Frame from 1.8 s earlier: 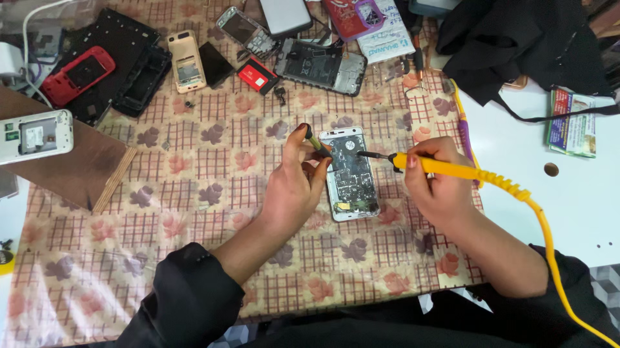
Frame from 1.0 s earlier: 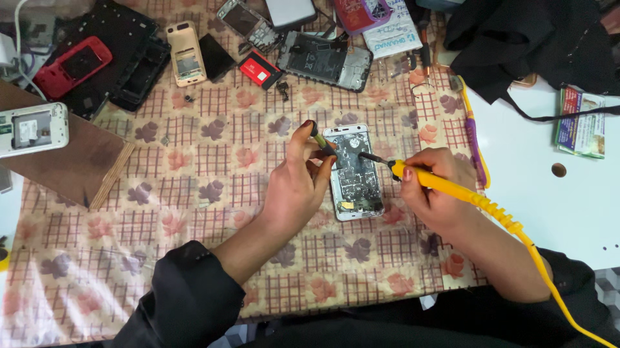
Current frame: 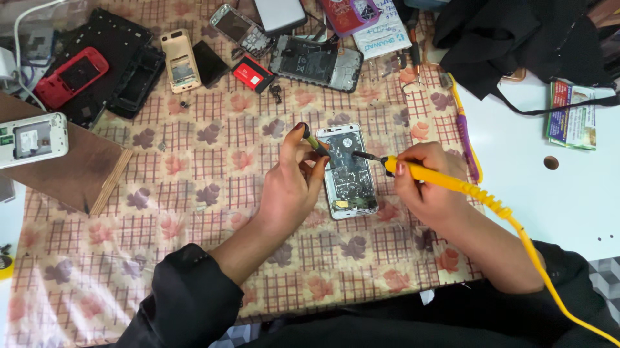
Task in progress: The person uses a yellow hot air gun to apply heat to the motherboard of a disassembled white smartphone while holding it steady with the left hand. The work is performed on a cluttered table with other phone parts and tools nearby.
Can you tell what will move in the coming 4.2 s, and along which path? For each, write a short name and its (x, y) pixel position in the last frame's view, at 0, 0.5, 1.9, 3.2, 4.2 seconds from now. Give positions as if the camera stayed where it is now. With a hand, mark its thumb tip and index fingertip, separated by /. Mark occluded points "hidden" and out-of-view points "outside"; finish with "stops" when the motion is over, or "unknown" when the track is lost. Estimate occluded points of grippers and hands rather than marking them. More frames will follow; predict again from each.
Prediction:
yellow soldering iron: (434, 177) (433, 184) (433, 184) (429, 193) (425, 189)
right hand: (398, 163)/(408, 158) (395, 169)/(403, 164) (394, 169)/(404, 164) (389, 176)/(399, 172) (389, 172)/(397, 168)

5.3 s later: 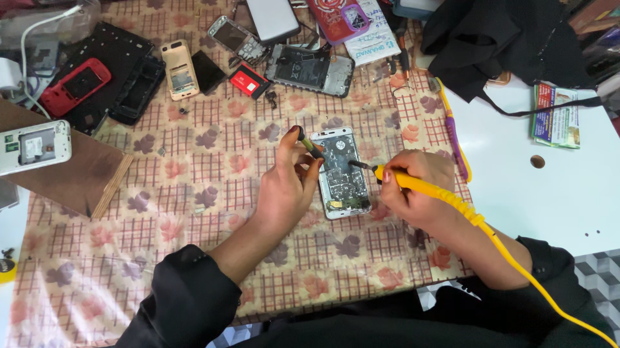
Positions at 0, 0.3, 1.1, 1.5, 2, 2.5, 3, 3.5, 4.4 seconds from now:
yellow soldering iron: (421, 187) (421, 186) (420, 187) (420, 184) (419, 184) (425, 178) (427, 175) (424, 175) (433, 167)
right hand: (383, 171)/(393, 168) (383, 171)/(393, 167) (384, 171)/(393, 167) (383, 170)/(393, 167) (383, 169)/(392, 167) (388, 165)/(399, 162) (389, 161)/(400, 158) (390, 162)/(400, 159) (395, 154)/(406, 152)

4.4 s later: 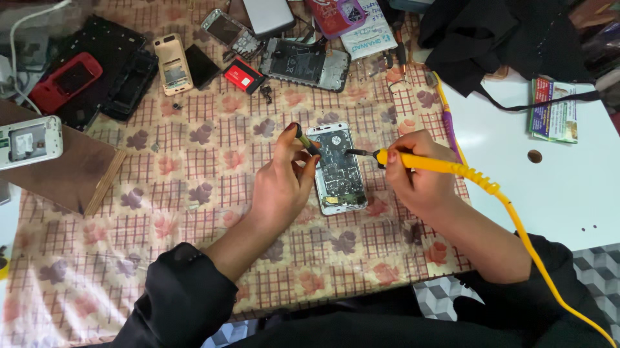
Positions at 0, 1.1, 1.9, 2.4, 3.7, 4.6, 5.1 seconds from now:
yellow soldering iron: (426, 163) (419, 174) (426, 168) (425, 166) (432, 155) (428, 157) (424, 165)
right hand: (389, 151)/(399, 149) (380, 162)/(392, 157) (391, 154)/(401, 150) (387, 154)/(398, 151) (396, 145)/(405, 143) (392, 148)/(403, 143) (386, 153)/(398, 149)

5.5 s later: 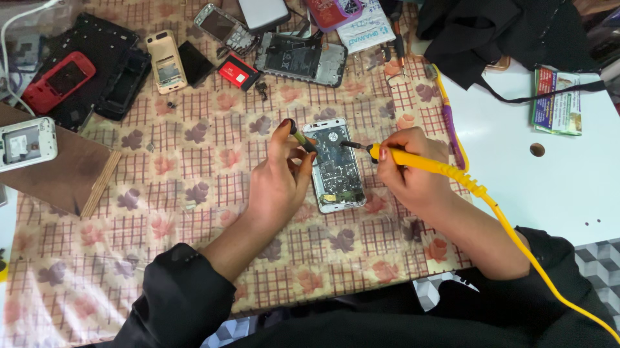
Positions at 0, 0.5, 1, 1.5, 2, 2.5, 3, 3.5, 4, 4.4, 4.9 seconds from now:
yellow soldering iron: (418, 161) (408, 177) (419, 160) (422, 161) (408, 178) (410, 170) (416, 166) (417, 163) (434, 144) (426, 153) (418, 162)
right hand: (380, 150)/(392, 145) (373, 158)/(384, 152) (381, 147)/(393, 143) (385, 150)/(395, 145) (372, 160)/(383, 157) (375, 157)/(386, 152) (377, 153)/(388, 151) (378, 152)/(389, 150) (398, 135)/(404, 134) (388, 144)/(398, 140) (380, 150)/(392, 148)

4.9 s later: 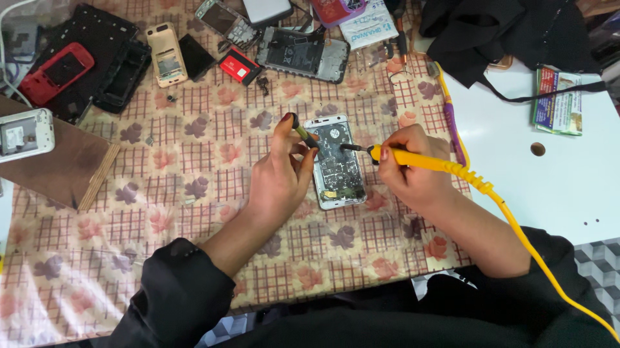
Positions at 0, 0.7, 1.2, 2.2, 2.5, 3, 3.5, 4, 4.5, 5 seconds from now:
yellow soldering iron: (419, 160) (418, 159) (420, 161) (410, 169) (413, 167) (409, 170) (410, 170) (411, 168) (414, 161) (427, 151)

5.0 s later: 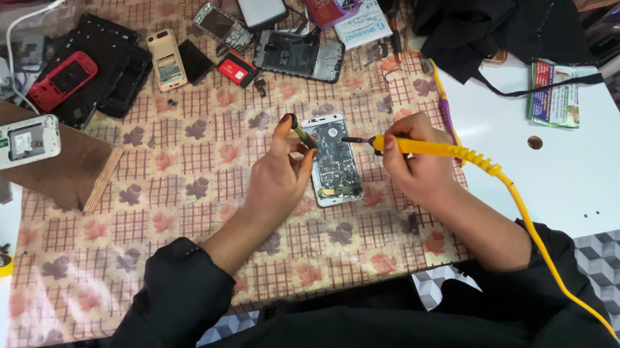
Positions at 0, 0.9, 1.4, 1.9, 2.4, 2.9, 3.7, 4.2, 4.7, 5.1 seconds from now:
yellow soldering iron: (424, 147) (417, 154) (415, 154) (431, 143) (422, 149) (420, 151) (416, 152) (428, 152) (421, 165) (421, 161)
small green and black screwdriver: (301, 133) (303, 135) (302, 135) (305, 136) (305, 137) (305, 135) (317, 147) (319, 143) stops
left hand: (313, 155)/(285, 118) (312, 154)/(285, 119) (311, 155)/(285, 120) (313, 154)/(287, 119) (315, 154)/(288, 121) (314, 153)/(289, 119) (322, 164)/(303, 131) (324, 160)/(307, 127) (326, 161)/(311, 130) (327, 161)/(312, 131)
right hand: (386, 136)/(397, 134) (380, 142)/(389, 142) (379, 142)/(390, 141) (395, 132)/(402, 131) (383, 138)/(395, 138) (383, 140)/(394, 138) (380, 141)/(391, 139) (386, 144)/(395, 146) (374, 160)/(385, 160) (377, 158)/(388, 159)

